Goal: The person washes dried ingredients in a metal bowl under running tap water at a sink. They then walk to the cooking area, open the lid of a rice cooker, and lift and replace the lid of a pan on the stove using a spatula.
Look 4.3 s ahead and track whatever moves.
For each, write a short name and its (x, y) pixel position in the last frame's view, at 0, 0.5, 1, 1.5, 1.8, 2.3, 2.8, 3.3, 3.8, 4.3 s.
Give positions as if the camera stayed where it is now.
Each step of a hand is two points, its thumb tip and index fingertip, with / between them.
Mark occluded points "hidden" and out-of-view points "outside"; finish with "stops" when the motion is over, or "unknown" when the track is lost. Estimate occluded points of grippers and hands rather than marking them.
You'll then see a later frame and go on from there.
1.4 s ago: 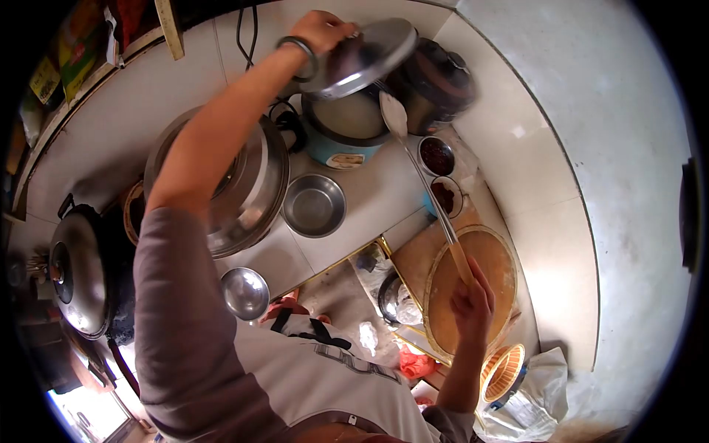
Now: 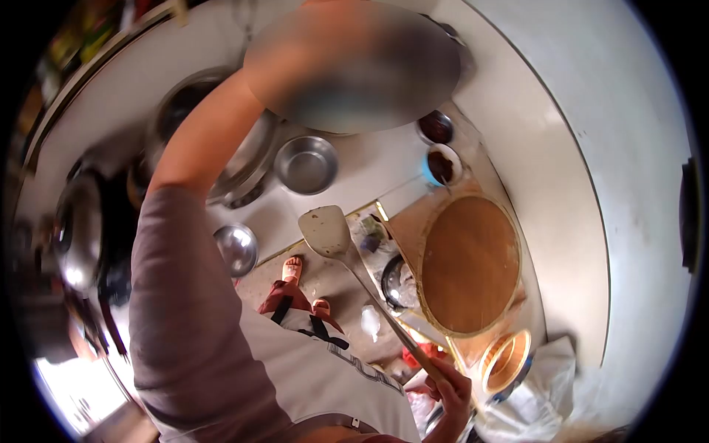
metal spatula with wooden handle: (377, 305) (205, 320) (150, 291) (148, 269) (146, 246) (132, 234) (118, 214) (112, 205) (95, 211) (91, 237)
yellow enamel pot lid: hidden (182, 261) (182, 261) (178, 260) (184, 257) (161, 253) (141, 202) (133, 186) stops
large domed steel wok lid: (78, 233) (78, 233) (78, 233) (78, 233) (78, 233) (78, 233) (78, 233) (78, 233) (80, 235) (43, 246)
left hand: (385, 19)/(363, 6) (207, 380)/(208, 378) (183, 370)/(179, 366) (170, 263)/(164, 260) (177, 258)/(176, 254) (161, 252)/(159, 247) (146, 195)/(146, 192) (135, 226)/(133, 230) (60, 223)/(57, 226) unknown
right hand: (441, 380)/(435, 360) (292, 355)/(275, 334) (184, 325)/(176, 305) (186, 309)/(178, 289) (188, 285)/(178, 266) (169, 270)/(161, 252) (153, 260)/(147, 239) (147, 252)/(140, 230) (140, 267)/(129, 240) (129, 273)/(116, 251)

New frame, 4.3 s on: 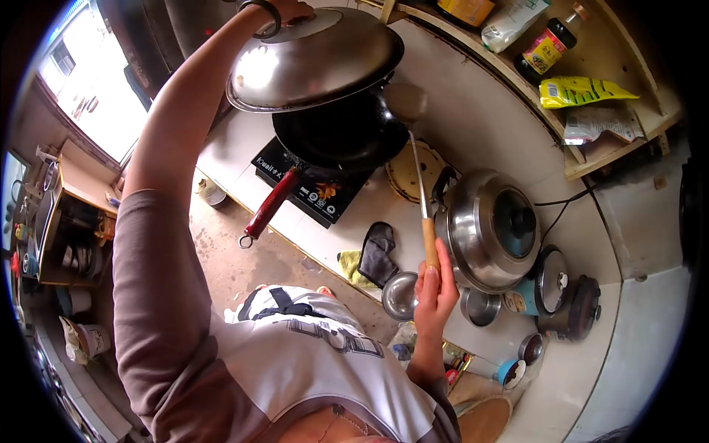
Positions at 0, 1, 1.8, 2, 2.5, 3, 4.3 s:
metal spatula with wooden handle: (422, 188) (392, 165) (369, 173) (354, 174) (338, 173) (348, 173) (348, 173)
large domed steel wok lid: (315, 58) (322, 79) (340, 94) (345, 96) (348, 86) (355, 111) (51, 192)
left hand: (307, 14)/(288, 16) (321, 41)/(305, 41) (350, 54)/(333, 54) (354, 61)/(338, 55) (345, 46)/(329, 45) (357, 75)/(342, 68) (137, 296)/(139, 300)
right hand: (431, 270)/(440, 243) (418, 217)/(414, 196) (390, 219)/(389, 198) (375, 223)/(374, 202) (341, 229)/(359, 194) (344, 277)/(368, 233) (37, 254)/(42, 289)

